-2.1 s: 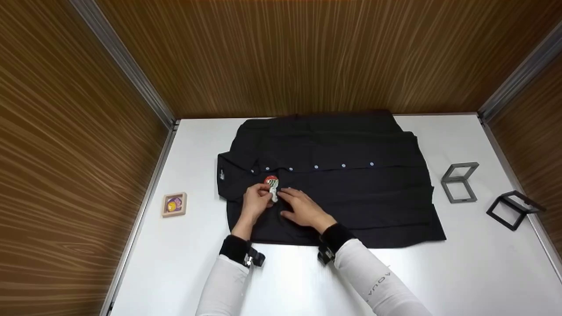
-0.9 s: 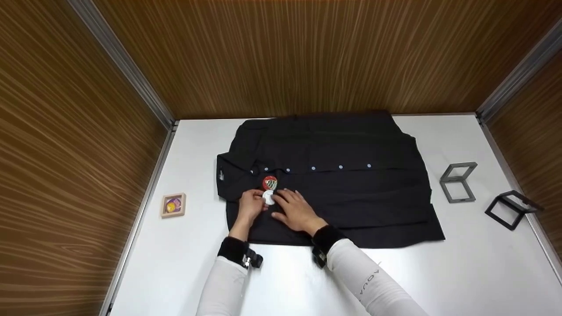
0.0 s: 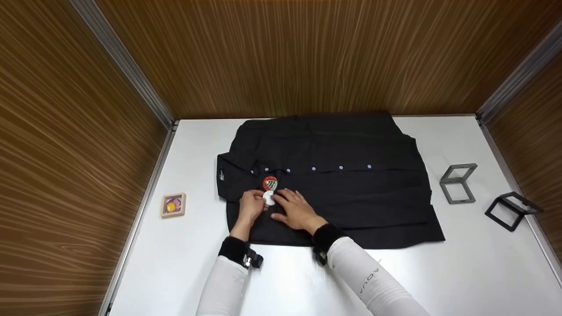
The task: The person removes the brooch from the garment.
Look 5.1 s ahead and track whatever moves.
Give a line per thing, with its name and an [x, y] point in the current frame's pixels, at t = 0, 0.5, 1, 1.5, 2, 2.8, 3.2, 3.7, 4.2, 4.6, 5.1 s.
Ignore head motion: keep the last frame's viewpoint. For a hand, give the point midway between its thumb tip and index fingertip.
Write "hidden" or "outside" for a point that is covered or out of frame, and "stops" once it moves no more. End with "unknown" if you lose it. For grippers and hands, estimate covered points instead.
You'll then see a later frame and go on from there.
green round brooch: [269, 198] [269, 198] [268, 198] [268, 196] [268, 195] [269, 195] [270, 196] [267, 197] [264, 193] [269, 190] [278, 186]
left hand: [270, 196] [270, 196] [270, 196] [269, 194] [270, 191] [272, 189] [275, 190] [272, 189] [267, 186] [269, 183] [277, 181]

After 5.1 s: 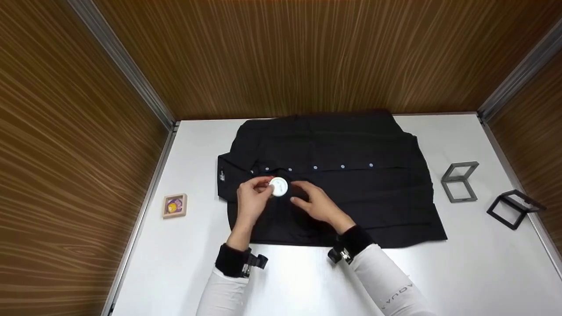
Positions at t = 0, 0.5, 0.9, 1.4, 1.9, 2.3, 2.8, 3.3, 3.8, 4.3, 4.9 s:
green round brooch: [278, 186] [286, 185] [291, 187] [294, 188] [294, 189] [295, 190] [296, 191] [296, 192] [297, 192] [298, 193] [309, 193]
left hand: [277, 180] [284, 181] [289, 182] [292, 184] [293, 185] [292, 186] [294, 186] [294, 186] [295, 187] [299, 188] [311, 193]
right hand: [296, 189] [303, 182] [302, 182] [303, 183] [303, 184] [303, 185] [304, 187] [304, 187] [305, 186] [312, 185] [319, 189]

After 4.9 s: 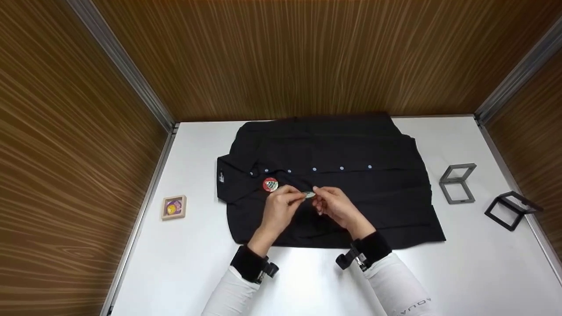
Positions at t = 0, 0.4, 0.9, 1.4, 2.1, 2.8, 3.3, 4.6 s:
green round brooch: [308, 195] [311, 196] [318, 195] [339, 191] [403, 179] [458, 191] stops
left hand: [310, 194] [314, 200] [318, 206] [302, 208] stops
right hand: [318, 191] [322, 194] [329, 193] [350, 189] [415, 179] [466, 191] [466, 194] [479, 171]

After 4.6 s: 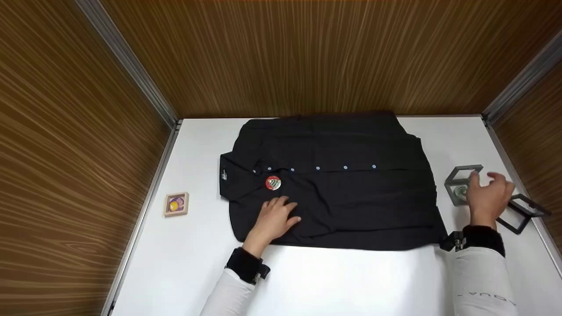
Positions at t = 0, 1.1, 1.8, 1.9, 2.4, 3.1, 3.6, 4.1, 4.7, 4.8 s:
right hand: [485, 173] [467, 183] [472, 194] [470, 196] [467, 197] [472, 189] [436, 179] [405, 191] stops

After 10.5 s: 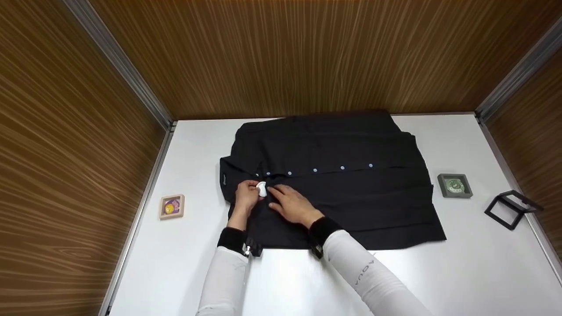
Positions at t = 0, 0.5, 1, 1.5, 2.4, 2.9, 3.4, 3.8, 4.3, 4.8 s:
red round brooch: [262, 189] [262, 188] [262, 188] [262, 189] [262, 190] [261, 190] [261, 190] [261, 190] [258, 195] [252, 195]
left hand: [264, 184] [264, 185] [264, 185] [264, 185] [265, 185] [265, 186] [264, 186] [264, 187] [259, 190] [251, 191]

